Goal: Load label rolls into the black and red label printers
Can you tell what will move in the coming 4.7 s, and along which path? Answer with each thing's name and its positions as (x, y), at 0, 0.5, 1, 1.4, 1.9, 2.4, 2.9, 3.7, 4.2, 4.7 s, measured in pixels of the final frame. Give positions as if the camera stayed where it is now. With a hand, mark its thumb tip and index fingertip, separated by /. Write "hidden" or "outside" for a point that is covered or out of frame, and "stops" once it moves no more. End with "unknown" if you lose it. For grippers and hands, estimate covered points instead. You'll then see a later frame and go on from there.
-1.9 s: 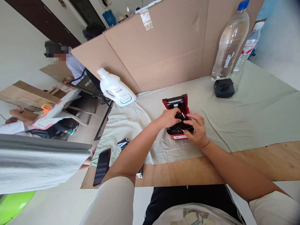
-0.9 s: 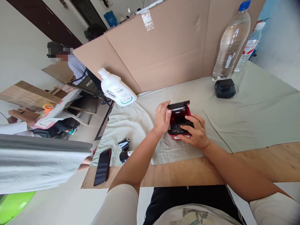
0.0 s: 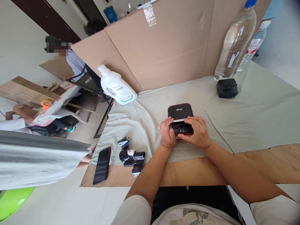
red and black label printer: (180, 120) (181, 121) (177, 121) (143, 106) (131, 105) stops
small black label printer: (227, 88) (227, 88) (227, 88) (227, 88) (227, 88) (227, 88) (224, 85) (179, 125) stops
left hand: (172, 130)/(174, 120) (171, 129)/(165, 117) (168, 128)/(161, 116) (132, 108)/(136, 107) (119, 106)/(120, 105) (169, 119)/(168, 116) (174, 124)/(175, 122) (170, 122)/(173, 119) (174, 123)/(173, 115) (174, 125)/(173, 114)
right hand: (178, 134)/(183, 122) (198, 122)/(195, 111) (190, 122)/(185, 115) (181, 129)/(178, 124) (179, 132)/(176, 128) (183, 125)/(181, 121) (216, 93)/(230, 81) (179, 125)/(183, 124) (182, 122)/(186, 114) (183, 123)/(188, 113)

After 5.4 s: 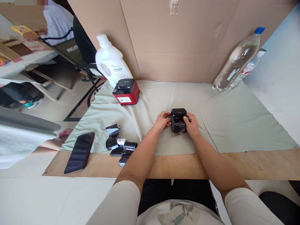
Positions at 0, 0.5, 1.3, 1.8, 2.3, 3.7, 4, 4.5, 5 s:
small black label printer: (179, 122) (178, 120) (179, 121) (179, 122) hidden (178, 120) (179, 118) (181, 115) (181, 116)
black label roll: hidden (178, 116) (178, 117) (180, 120) (132, 131) (125, 154) stops
black label roll: (130, 146) (130, 146) (130, 146) (130, 146) (130, 146) (162, 112) (178, 116) (180, 116) (180, 114)
right hand: (184, 116)/(183, 114) (184, 118)/(181, 112) (177, 120)/(179, 118) (179, 122)/(182, 118) (130, 130)/(136, 132) (165, 114)/(161, 106) (181, 118)/(177, 114) (184, 117)/(182, 116) (183, 119)/(181, 119)

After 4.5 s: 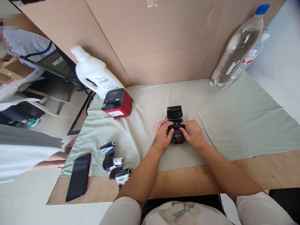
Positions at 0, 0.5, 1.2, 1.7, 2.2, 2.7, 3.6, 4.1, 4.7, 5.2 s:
red and black label printer: (117, 103) (117, 103) (117, 103) (117, 103) (117, 103) (117, 103) (118, 104) (163, 116) (178, 122) (179, 122)
small black label printer: (176, 129) (177, 128) (178, 131) (177, 130) (179, 120) (219, 93) (221, 94) stops
left hand: (173, 129)/(174, 124) (172, 127)/(174, 126) (169, 127)/(174, 122) (175, 138)/(174, 125) (164, 131)/(164, 127) (179, 138)/(182, 131) (105, 105)/(109, 105) (153, 122)/(152, 116) (168, 126)/(166, 113) (168, 127)/(159, 108)
right hand: (182, 127)/(179, 125) (180, 128)/(179, 128) (188, 126)/(185, 120) (181, 129)/(179, 129) (178, 128)/(177, 113) (213, 100)/(220, 88) (117, 116)/(124, 103) (172, 134)/(175, 117) (191, 124)/(184, 123) (183, 130)/(194, 115)

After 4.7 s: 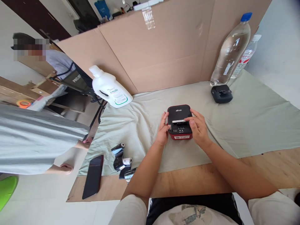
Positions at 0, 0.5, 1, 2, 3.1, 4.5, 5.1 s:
black label roll: hidden (180, 121) (180, 121) (172, 119) (118, 142) (130, 145) (130, 145)
black label roll: (118, 149) (118, 149) (118, 149) (118, 149) (118, 149) (180, 118) (179, 122)
left hand: (171, 126)/(168, 114) (171, 127)/(162, 110) (171, 121)/(170, 113) (176, 122)/(175, 116) (131, 150)/(132, 144) (183, 121)/(181, 118) (171, 117)/(171, 106)
right hand: (191, 122)/(185, 122) (185, 129)/(194, 115) (199, 127)/(191, 116) (195, 120)/(189, 117) (195, 120)/(189, 118) (190, 130)/(189, 118) (179, 136)/(182, 129)

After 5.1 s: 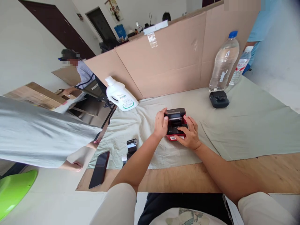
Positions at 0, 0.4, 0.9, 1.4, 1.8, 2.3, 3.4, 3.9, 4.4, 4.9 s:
red and black label printer: (176, 124) (176, 123) (176, 124) (175, 124) (146, 111) hidden (134, 110) stops
small black label printer: (219, 99) (219, 99) (219, 99) (219, 99) (219, 99) (219, 99) (211, 100) (172, 128) (177, 131) (177, 131)
left hand: (166, 117)/(168, 108) (169, 131)/(168, 121) (168, 131)/(166, 122) (164, 131)/(161, 120) (136, 111)/(140, 111) unknown
right hand: (174, 135)/(178, 130) (173, 135)/(178, 124) (178, 133)/(181, 122) (187, 122)/(182, 120) (175, 133)/(172, 129) (175, 136)/(171, 133) (206, 103)/(216, 94) (170, 135)/(177, 121) (179, 129)/(182, 122) (178, 130)/(182, 121)

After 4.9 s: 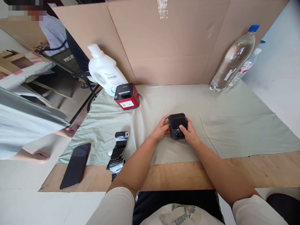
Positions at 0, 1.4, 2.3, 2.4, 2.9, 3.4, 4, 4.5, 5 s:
small black label printer: (178, 126) (174, 128) (175, 128) (174, 129) (173, 130) (173, 129) (173, 127) stops
black label roll: (118, 164) (118, 164) (118, 164) (118, 164) (118, 164) (118, 166) (171, 127) (176, 127) (174, 127)
black label roll: hidden (174, 125) (176, 125) (175, 125) (139, 134) (132, 136) stops
left hand: (172, 124)/(171, 115) (167, 113)/(168, 112) (175, 127)/(173, 126) (175, 127)/(174, 125) (142, 135)/(143, 132) (117, 168)/(125, 164) (169, 134)/(175, 125) (173, 127)/(177, 123) (174, 125)/(177, 125)
right hand: (180, 125)/(183, 116) (171, 136)/(179, 124) (170, 135)/(179, 121) (170, 136)/(179, 121) (170, 138)/(177, 120) (170, 137)/(177, 121) (173, 136)/(177, 121) (171, 137)/(178, 121) (174, 134)/(175, 126)

